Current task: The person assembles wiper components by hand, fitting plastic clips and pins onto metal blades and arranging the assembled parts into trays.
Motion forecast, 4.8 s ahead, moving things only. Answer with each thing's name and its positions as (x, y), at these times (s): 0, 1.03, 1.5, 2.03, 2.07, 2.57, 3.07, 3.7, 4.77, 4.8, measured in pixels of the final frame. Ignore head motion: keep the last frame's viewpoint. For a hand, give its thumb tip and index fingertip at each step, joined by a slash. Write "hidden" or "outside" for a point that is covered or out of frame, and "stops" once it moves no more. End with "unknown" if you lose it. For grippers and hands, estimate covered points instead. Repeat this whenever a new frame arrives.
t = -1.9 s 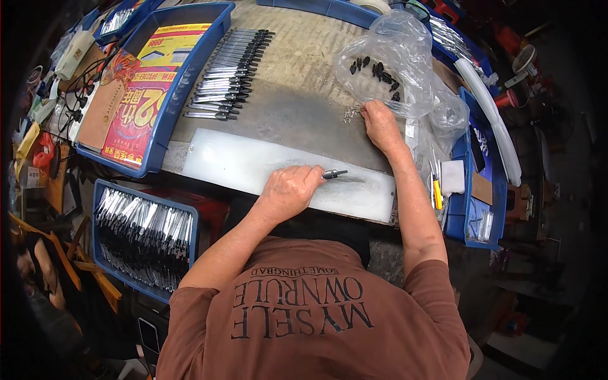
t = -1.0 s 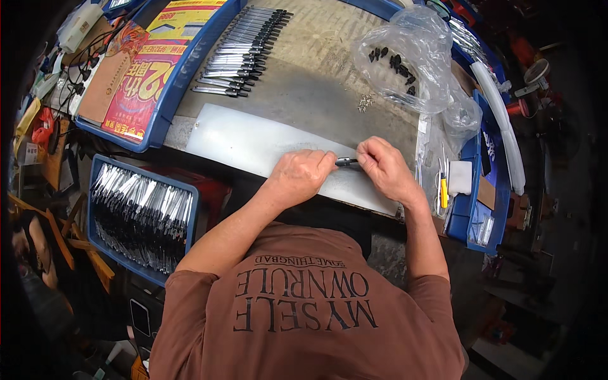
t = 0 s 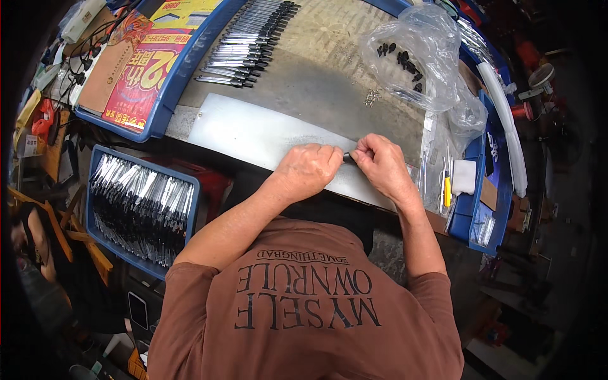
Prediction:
right hand: (358, 151)/(364, 151) (384, 97)/(384, 95) (381, 131)/(383, 131) (359, 158)/(363, 157) (358, 158)/(363, 157) (354, 157)/(364, 153) (359, 155)/(361, 148) (348, 156)/(348, 154) (349, 157)/(350, 163) (349, 157)/(350, 163)

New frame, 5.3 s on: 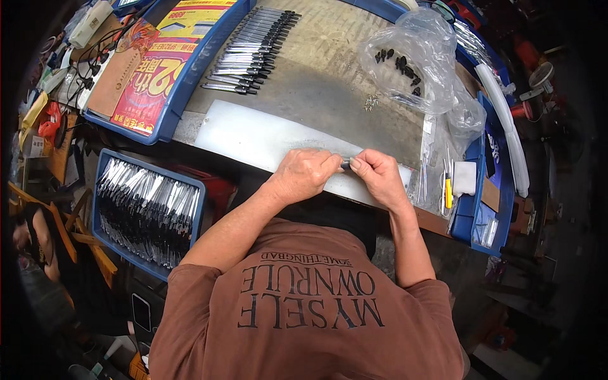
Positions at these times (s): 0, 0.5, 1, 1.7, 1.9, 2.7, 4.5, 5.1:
pair of clear pens with black grips: (343, 164) (343, 163) (343, 162) (343, 162) (345, 164) (239, 87) hidden hidden
left hand: (338, 168)/(334, 163) (338, 167)/(334, 162) (340, 166)/(334, 161) (339, 165)/(334, 160) (340, 167)/(335, 161) (240, 85)/(240, 76) (163, 91)/(159, 88) (183, 104)/(175, 97)
right hand: (352, 160)/(355, 165) (350, 160)/(355, 163) (356, 153)/(357, 166) (352, 159)/(352, 161) (351, 162)/(350, 155) (354, 160)/(354, 152) (367, 164)/(367, 159) (368, 163)/(367, 160)

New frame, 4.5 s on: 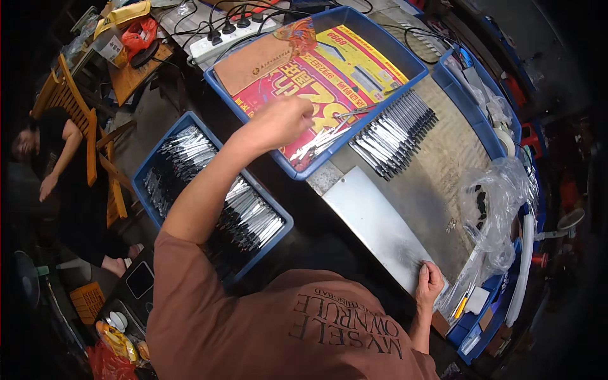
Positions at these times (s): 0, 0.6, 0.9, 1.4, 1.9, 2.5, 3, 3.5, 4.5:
clear pen barrel: (353, 113) (353, 113) (353, 113) (346, 111) (339, 109) (352, 76) (429, 204) (430, 270) (425, 282)
clear pen barrel: hidden hidden hidden hidden hidden hidden hidden (463, 293) (452, 284)
left hand: (313, 120)/(307, 112) (313, 138)/(306, 124) (322, 143)/(317, 120) (355, 116)/(357, 103) (351, 104)/(348, 96) (346, 84)/(340, 87) (407, 219)/(411, 210) (419, 278)/(418, 274) (416, 273)/(414, 271)
right hand: (424, 266)/(425, 262) (424, 265)/(424, 262) (424, 265)/(424, 261) (424, 265)/(424, 262) (424, 265)/(425, 262) (423, 263)/(424, 260) (421, 265)/(423, 262) (401, 283)/(402, 278) (446, 288)/(447, 292)

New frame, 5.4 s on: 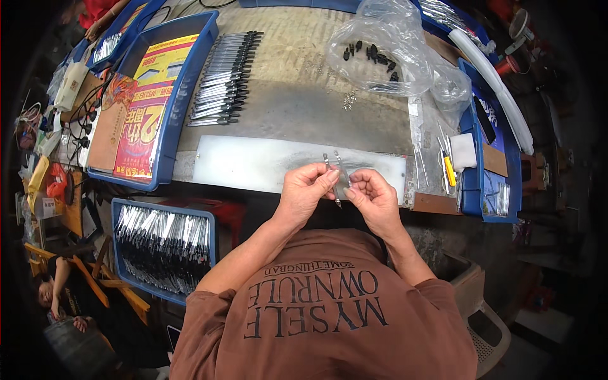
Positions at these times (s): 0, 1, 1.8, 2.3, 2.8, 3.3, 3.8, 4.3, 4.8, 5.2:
clear pen barrel: (332, 179) (336, 183) (335, 184) (333, 208) (335, 177) (329, 159) (324, 158) (325, 158) (325, 154) (328, 165)
clear pen barrel: (344, 173) (339, 182) (338, 184) (328, 212) (335, 179) (330, 161) (324, 154) (324, 155) (325, 155) (328, 169)
pair of black pen grips: hidden hidden hidden hidden hidden hidden hidden (362, 59) (360, 114) (349, 161)
left hand: (335, 173)/(339, 174) (341, 177)/(346, 177) (342, 178)/(345, 184) (342, 198)/(337, 203) (341, 186)/(338, 184) (328, 162)/(323, 162) (322, 162)/(316, 161) (322, 163)/(317, 159) (321, 162)/(316, 157) (327, 170)/(320, 164)
right hand: (347, 190)/(351, 180) (342, 187)/(340, 187) (339, 189)/(339, 188) (344, 185)/(346, 184) (344, 167)/(346, 173) (336, 156)/(340, 165) (355, 56)/(347, 49) (359, 66)/(362, 64) (371, 110)/(371, 120) (359, 154)/(362, 168)

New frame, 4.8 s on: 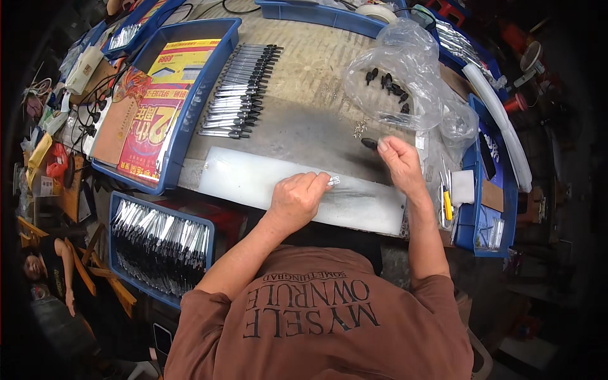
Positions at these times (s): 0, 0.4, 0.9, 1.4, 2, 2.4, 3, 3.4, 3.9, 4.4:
clear pen barrel: (332, 180) (333, 191) (334, 201) (335, 208) (332, 213) hidden hidden hidden hidden hidden
clear pen barrel: (333, 183) (334, 195) (335, 205) (335, 211) (332, 216) hidden hidden hidden hidden hidden
pair of black pen grips: (370, 143) (354, 189) (352, 201) (348, 206) (343, 212) (345, 212) (342, 222) stops
left hand: (326, 187)/(323, 182) (331, 196)/(326, 190) (331, 207)/(325, 201) (334, 212)/(329, 207) (330, 215)/(326, 209) (329, 215)/(328, 208) (325, 223)/(326, 215) (329, 227)/(327, 219) stops
right hand: (380, 141)/(379, 151) (364, 184)/(365, 196) (361, 198)/(363, 206) (357, 202)/(359, 209) (350, 211)/(357, 213) (347, 218)/(350, 205) (343, 228)/(347, 217) (343, 232)/(347, 220) (339, 234)/(342, 224) (340, 233)/(345, 219)

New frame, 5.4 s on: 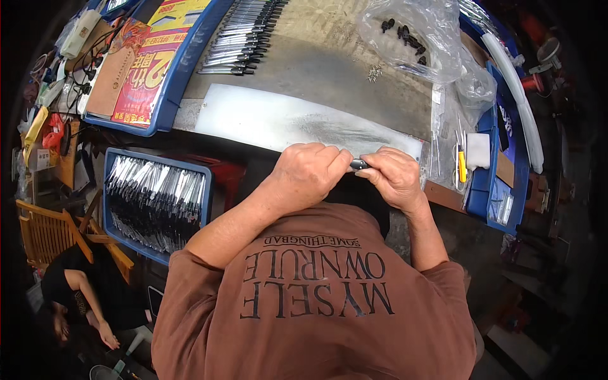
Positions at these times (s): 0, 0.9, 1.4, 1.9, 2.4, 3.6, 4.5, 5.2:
pair of black pen grips: (358, 164) (359, 164) (358, 164) (357, 168) (360, 166) (354, 124) stops
left hand: (343, 167)/(342, 160) (346, 167)/(344, 158) (345, 166)/(343, 157) (345, 171)/(345, 160) (347, 168)/(346, 158) (343, 130)/(340, 120) stops
right hand: (357, 173)/(365, 160) (357, 173)/(365, 159) (357, 173)/(363, 157) (357, 175)/(364, 160) (358, 173)/(366, 160) (384, 87)/(385, 83) (386, 71)/(388, 72) (360, 119)/(361, 117)

